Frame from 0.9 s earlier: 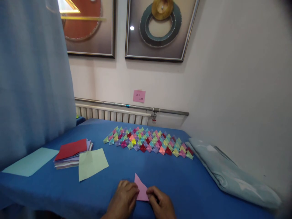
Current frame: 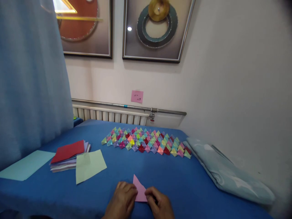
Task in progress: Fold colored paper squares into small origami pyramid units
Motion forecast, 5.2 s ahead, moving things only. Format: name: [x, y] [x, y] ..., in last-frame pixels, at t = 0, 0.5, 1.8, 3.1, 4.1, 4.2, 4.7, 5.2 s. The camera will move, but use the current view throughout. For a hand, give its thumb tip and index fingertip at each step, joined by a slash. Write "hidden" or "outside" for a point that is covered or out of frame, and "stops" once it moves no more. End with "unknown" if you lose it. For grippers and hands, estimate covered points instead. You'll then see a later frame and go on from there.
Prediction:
pink folded origami paper: [139, 191] [138, 190] [141, 192] [138, 202] [146, 214] [146, 216] outside [135, 217]
left hand: [134, 193]/[139, 194] [133, 193]/[137, 191] [135, 194]/[133, 192] [132, 195]/[128, 196] [139, 203]/[136, 207] [139, 203]/[136, 207] [140, 200]/[136, 208] [136, 196]/[129, 203]
right hand: [147, 192]/[144, 197] [147, 194]/[142, 196] [148, 204]/[142, 205] [147, 192]/[143, 190] [140, 209]/[140, 201] [140, 209]/[139, 203] [140, 216]/[132, 209] [148, 211]/[144, 196]

